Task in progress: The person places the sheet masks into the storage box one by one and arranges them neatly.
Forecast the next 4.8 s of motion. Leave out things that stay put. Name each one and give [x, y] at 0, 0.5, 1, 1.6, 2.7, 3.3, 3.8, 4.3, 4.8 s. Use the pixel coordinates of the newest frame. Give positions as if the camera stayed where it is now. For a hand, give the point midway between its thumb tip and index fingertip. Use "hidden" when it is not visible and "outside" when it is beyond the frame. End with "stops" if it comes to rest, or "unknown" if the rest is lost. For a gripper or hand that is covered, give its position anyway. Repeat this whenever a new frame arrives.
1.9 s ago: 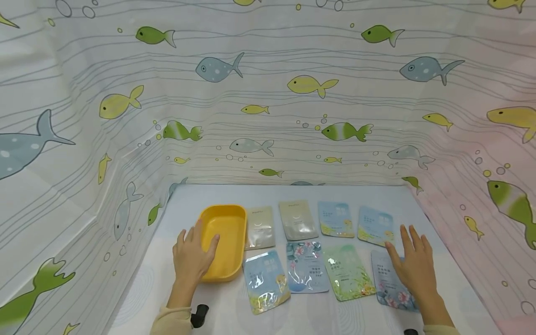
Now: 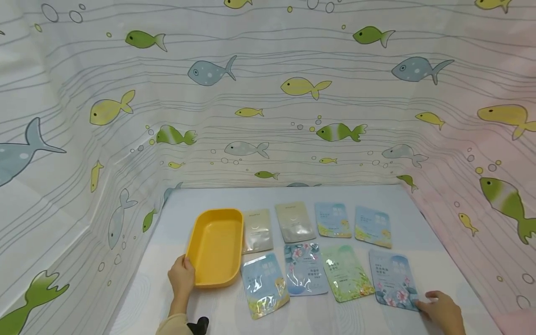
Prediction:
blue floral sheet mask packet: [394, 280] [397, 280] [399, 279] [373, 251] [268, 224] [227, 233] [217, 238] [216, 246] [214, 250]

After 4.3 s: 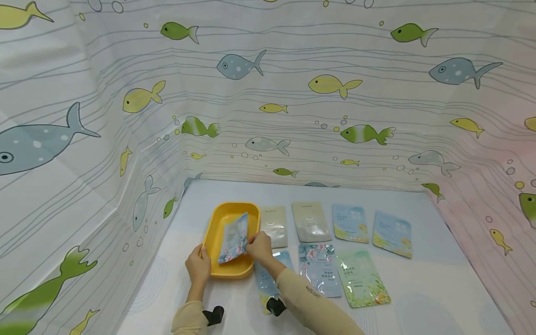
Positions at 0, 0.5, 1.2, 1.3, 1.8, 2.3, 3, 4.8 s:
right hand: [243, 249] [242, 251] [238, 254] [235, 252] [249, 251] [284, 259] [342, 266] [383, 298]

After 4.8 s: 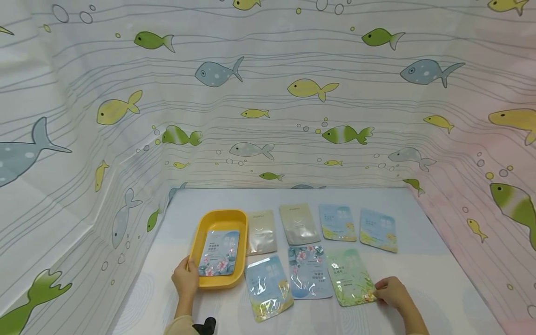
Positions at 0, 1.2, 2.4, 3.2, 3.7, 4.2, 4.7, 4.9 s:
green sheet mask packet: [351, 277] [358, 268] [338, 248] [308, 240] [284, 240] [264, 240] [239, 247] [235, 251]
right hand: [372, 294] [383, 284] [359, 263] [328, 252] [303, 250] [280, 250] [256, 256] [250, 259]

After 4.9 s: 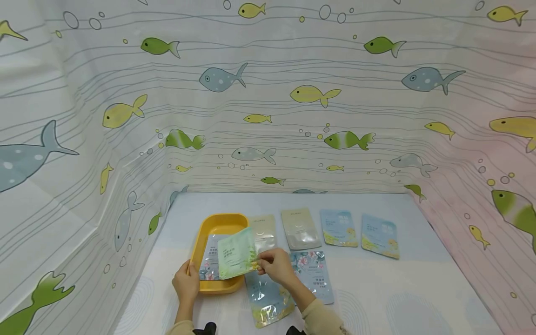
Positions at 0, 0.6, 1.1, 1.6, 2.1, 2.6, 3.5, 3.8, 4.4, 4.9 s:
green sheet mask packet: [237, 254] [231, 258] [227, 261] [224, 261] stops
right hand: [252, 263] [244, 268] [237, 268] [234, 271] [232, 277] [232, 278] [232, 272] [242, 268] [266, 263] [283, 264]

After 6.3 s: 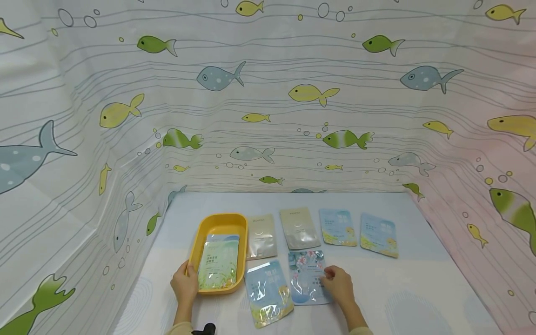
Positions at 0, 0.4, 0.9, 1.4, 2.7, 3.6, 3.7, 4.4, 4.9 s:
glossy blue floral sheet mask packet: [308, 277] [308, 277] [309, 278] [308, 277] [310, 265] [301, 250] [298, 249] [280, 246] [272, 245]
right hand: [320, 278] [323, 280] [324, 283] [323, 286] [327, 273] [316, 259] [313, 258] [296, 252] [287, 250]

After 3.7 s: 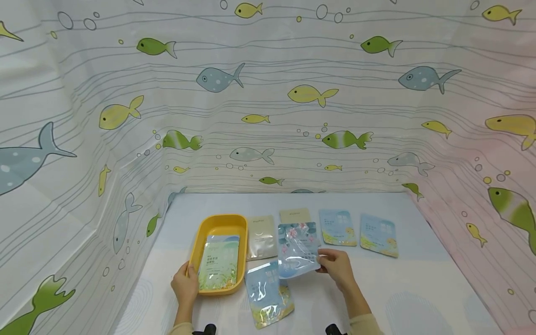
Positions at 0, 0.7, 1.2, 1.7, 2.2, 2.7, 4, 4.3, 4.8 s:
glossy blue floral sheet mask packet: [298, 249] [281, 246] [273, 245] [266, 246] [255, 249] [242, 254] [230, 259] [226, 261] [224, 262]
right hand: [313, 258] [296, 252] [287, 250] [279, 250] [269, 253] [256, 257] [238, 261] [234, 262] [233, 267]

